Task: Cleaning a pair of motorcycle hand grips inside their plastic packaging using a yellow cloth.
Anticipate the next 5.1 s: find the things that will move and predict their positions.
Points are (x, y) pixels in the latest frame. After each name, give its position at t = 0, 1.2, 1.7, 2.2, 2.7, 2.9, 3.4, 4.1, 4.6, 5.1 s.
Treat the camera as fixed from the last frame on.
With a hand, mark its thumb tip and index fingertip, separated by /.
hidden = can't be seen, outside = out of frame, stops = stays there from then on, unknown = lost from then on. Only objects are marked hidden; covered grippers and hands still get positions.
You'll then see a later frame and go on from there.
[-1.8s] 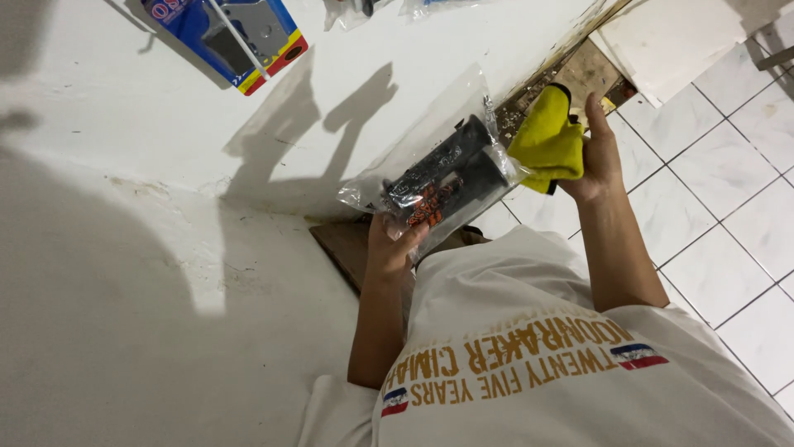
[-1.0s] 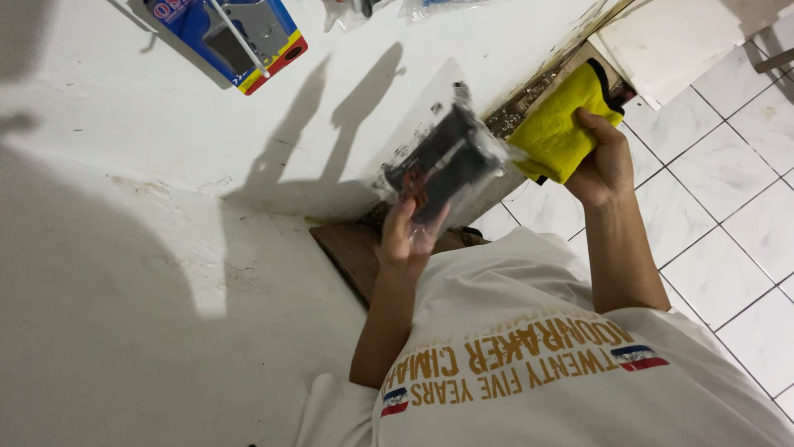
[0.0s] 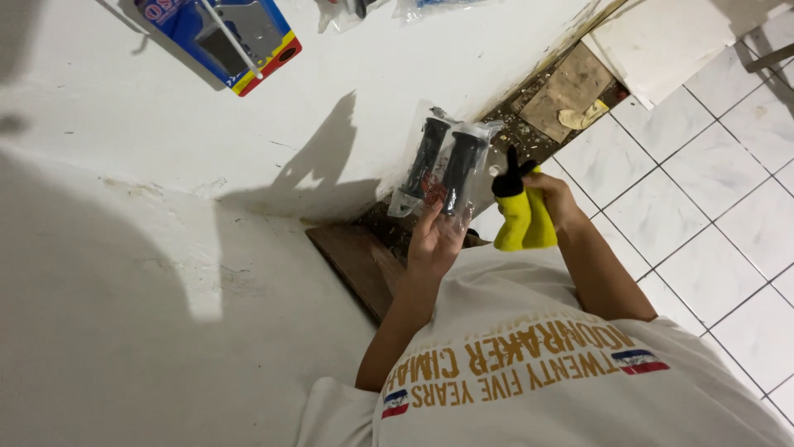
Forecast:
black hand grips in clear plastic bag: (443, 168) (466, 195) (466, 209) (460, 202) (451, 186) (451, 183) (426, 181) (431, 180) (449, 206) (439, 219)
yellow cloth with black trim: (522, 209) (553, 238) (558, 261) (555, 196) (606, 125) (534, 168) (469, 217) (469, 201) (471, 185) (447, 173)
left hand: (437, 203)/(440, 197) (406, 215)/(435, 196) (468, 232)/(464, 206) (453, 215)/(449, 198) (431, 206)/(435, 190) (431, 209)/(440, 197) (399, 217)/(402, 191) (417, 230)/(417, 213) (441, 235)/(446, 219) (432, 234)/(435, 213)
right hand: (527, 181)/(500, 174) (547, 213)/(513, 202) (533, 246)/(509, 212) (561, 164)/(531, 163) (599, 147)/(610, 121) (534, 174)/(546, 142) (478, 250)/(445, 241) (475, 232)/(441, 233) (459, 226)/(437, 218) (444, 209)/(426, 194)

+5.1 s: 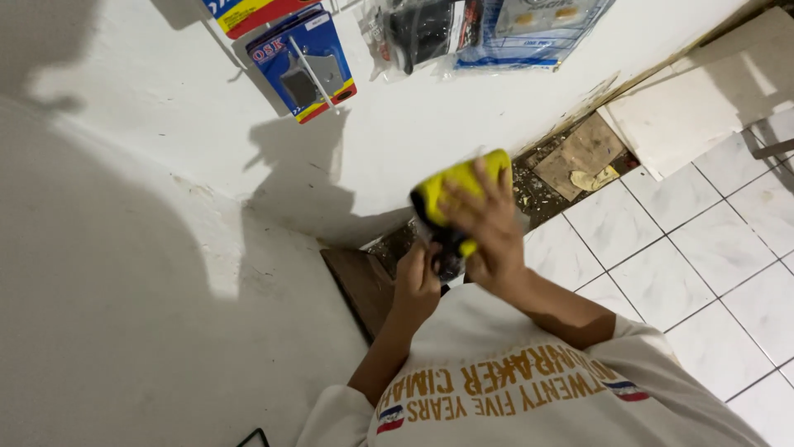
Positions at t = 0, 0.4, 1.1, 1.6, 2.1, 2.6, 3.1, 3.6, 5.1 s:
black hand grips in clear plastic bag: (444, 242) (432, 232) (425, 221) (436, 211) (434, 210) (431, 208) (421, 207) (416, 205) (426, 214)
yellow cloth with black trim: (459, 195) (481, 184) (467, 230) (461, 237) (458, 243) (469, 248) (475, 241) (476, 245) (498, 210)
left hand: (436, 255)/(441, 237) (422, 263)/(421, 242) (416, 261)/(419, 265) (423, 254)/(429, 233) (424, 256)/(430, 233) (412, 247)/(420, 232) (404, 247)/(413, 236) (399, 248)/(406, 232) (408, 235)/(431, 219)
right hand: (452, 227)/(437, 210) (480, 233)/(461, 206) (471, 293)/(435, 263) (455, 268)/(434, 257) (467, 274)/(436, 267) (479, 275)/(452, 271) (487, 272)/(458, 265) (503, 291)/(459, 268) (473, 262)/(469, 235)

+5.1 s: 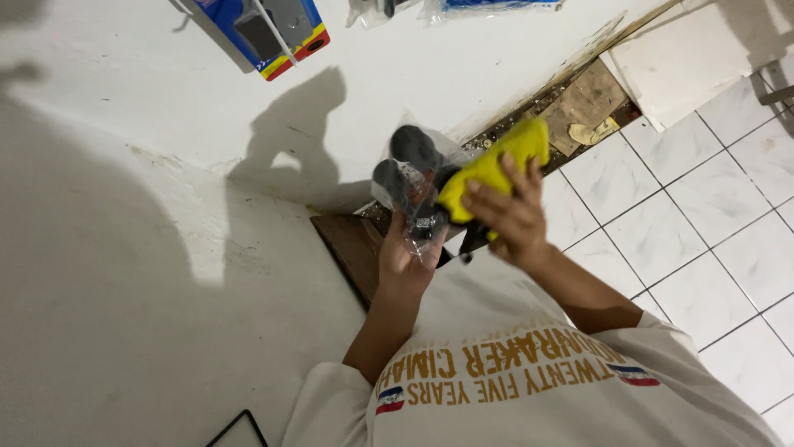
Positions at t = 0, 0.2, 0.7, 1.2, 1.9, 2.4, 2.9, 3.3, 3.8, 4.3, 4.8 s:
black hand grips in clear plastic bag: (416, 180) (427, 176) (432, 175) (431, 173) (417, 175) (417, 174) (421, 172) (419, 175) (397, 178) (409, 182) (415, 186)
yellow cloth with black trim: (493, 174) (451, 233) (460, 224) (465, 217) (479, 180) (478, 186) (479, 177) (496, 170) (490, 164) stops
left hand: (397, 203)/(421, 185) (401, 202)/(442, 197) (406, 204)/(439, 194) (408, 206)/(434, 193) (404, 202)/(430, 183) (404, 206)/(430, 189) (414, 206)/(435, 191) (429, 229)/(432, 190) (402, 224)/(389, 208) (414, 235)/(398, 215) (410, 225)/(406, 210)
right hand: (466, 231)/(461, 202) (437, 258)/(428, 256) (452, 241)/(438, 241) (453, 247)/(442, 241) (458, 233)/(449, 218) (462, 229)/(450, 230) (466, 220)/(453, 217) (481, 210)/(469, 202) (479, 199)/(462, 193) (474, 204)/(460, 199) (469, 217)/(460, 200)

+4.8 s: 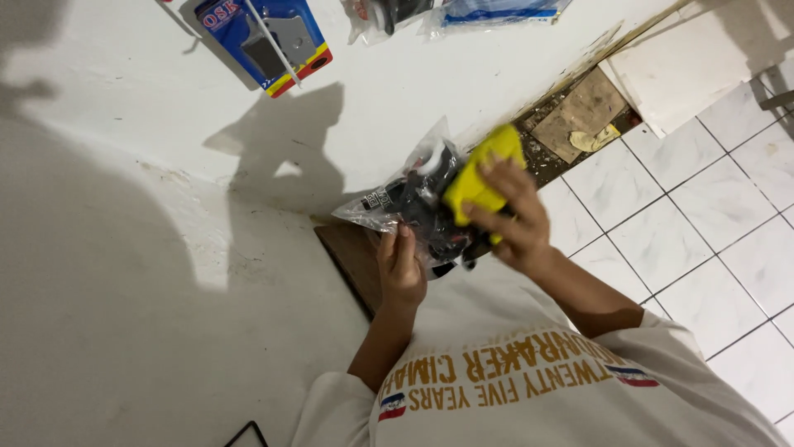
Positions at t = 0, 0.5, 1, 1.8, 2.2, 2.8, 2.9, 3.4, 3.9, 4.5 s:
black hand grips in clear plastic bag: (416, 199) (416, 201) (421, 194) (452, 244) (448, 231) (438, 186) (435, 194) (429, 213) (423, 214) (420, 196)
yellow cloth with black trim: (484, 180) (477, 183) (476, 193) (467, 176) (474, 169) (463, 221) (476, 188) (485, 176) (474, 192) (469, 229)
left hand: (411, 237)/(407, 222) (415, 232)/(424, 220) (424, 235)/(431, 222) (436, 238)/(440, 234) (442, 236)/(445, 232) (424, 243)/(424, 224) (424, 244)/(420, 226) (420, 242)/(432, 226) (420, 239)/(430, 231) (408, 232)/(416, 222)
right hand: (469, 228)/(459, 211) (464, 218)/(448, 214) (457, 245)/(445, 227) (439, 226)/(432, 220) (457, 218)/(444, 205) (466, 270)/(448, 251) (465, 240)/(459, 219) (493, 224)/(470, 199) (490, 226)/(460, 202) (499, 276)/(462, 244)

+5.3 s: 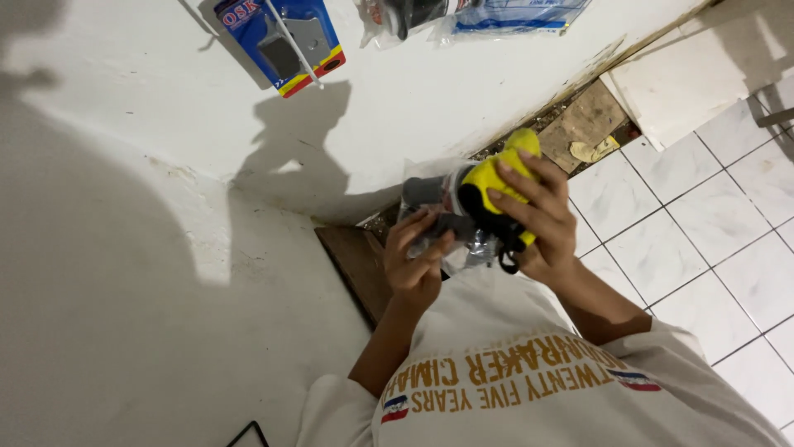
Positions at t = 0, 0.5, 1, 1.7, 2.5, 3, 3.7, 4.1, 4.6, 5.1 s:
black hand grips in clear plastic bag: (444, 214) (434, 211) (430, 218) (423, 220) (381, 217) (347, 216) (338, 231) (343, 212) (351, 243) (360, 238)
yellow cloth with black trim: (499, 190) (490, 191) (476, 189) (464, 185) (414, 182) (368, 206) (359, 212) (365, 240) (371, 209) (373, 188)
left hand: (447, 237)/(447, 237) (435, 238)/(434, 237) (416, 229)/(418, 225) (394, 241)/(410, 219) (358, 250)/(364, 234) (332, 261)/(334, 236) (328, 262)/(327, 244) (336, 260)/(334, 248) (334, 269)/(344, 253) (339, 268)/(346, 251)
right hand: (506, 245)/(487, 197) (491, 222)/(478, 201) (490, 250)/(461, 207) (489, 249)/(450, 201) (449, 247)/(404, 195) (412, 269)/(363, 221) (367, 262)/(347, 238) (394, 287)/(365, 256) (401, 269)/(369, 223) (411, 246)/(371, 196)

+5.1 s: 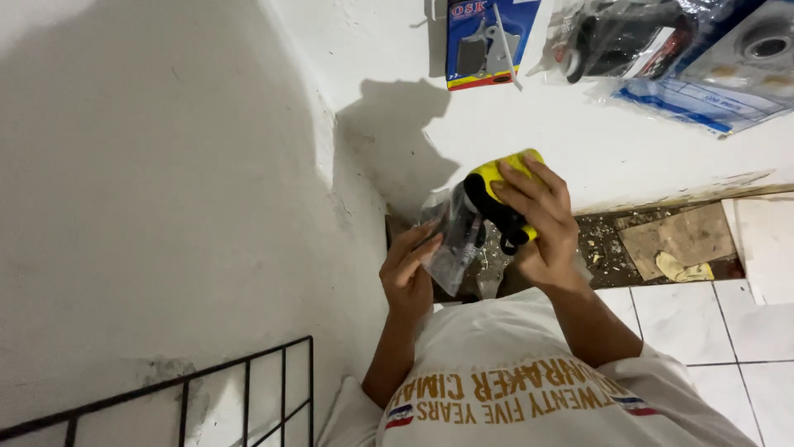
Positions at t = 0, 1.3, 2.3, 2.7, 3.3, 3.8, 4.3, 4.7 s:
black hand grips in clear plastic bag: (453, 233) (459, 219) (461, 204) (461, 207) (473, 241) (473, 246) (470, 250) (456, 210)
yellow cloth with black trim: (504, 191) (499, 230) (492, 231) (483, 245) (514, 216) (508, 225) (503, 233) (490, 246)
left hand: (419, 250)/(437, 237) (422, 257)/(430, 240) (446, 247)/(449, 228) (445, 251)/(449, 227) (455, 252)/(463, 238) (452, 253)/(460, 244) (450, 252)/(459, 247) (437, 240)/(444, 221)
right hand: (518, 252)/(492, 199) (494, 303)/(480, 244) (483, 254)/(467, 246) (488, 264)/(461, 263) (508, 241)/(491, 229) (511, 251)/(489, 237) (496, 251)/(484, 243) (494, 277)/(470, 265)

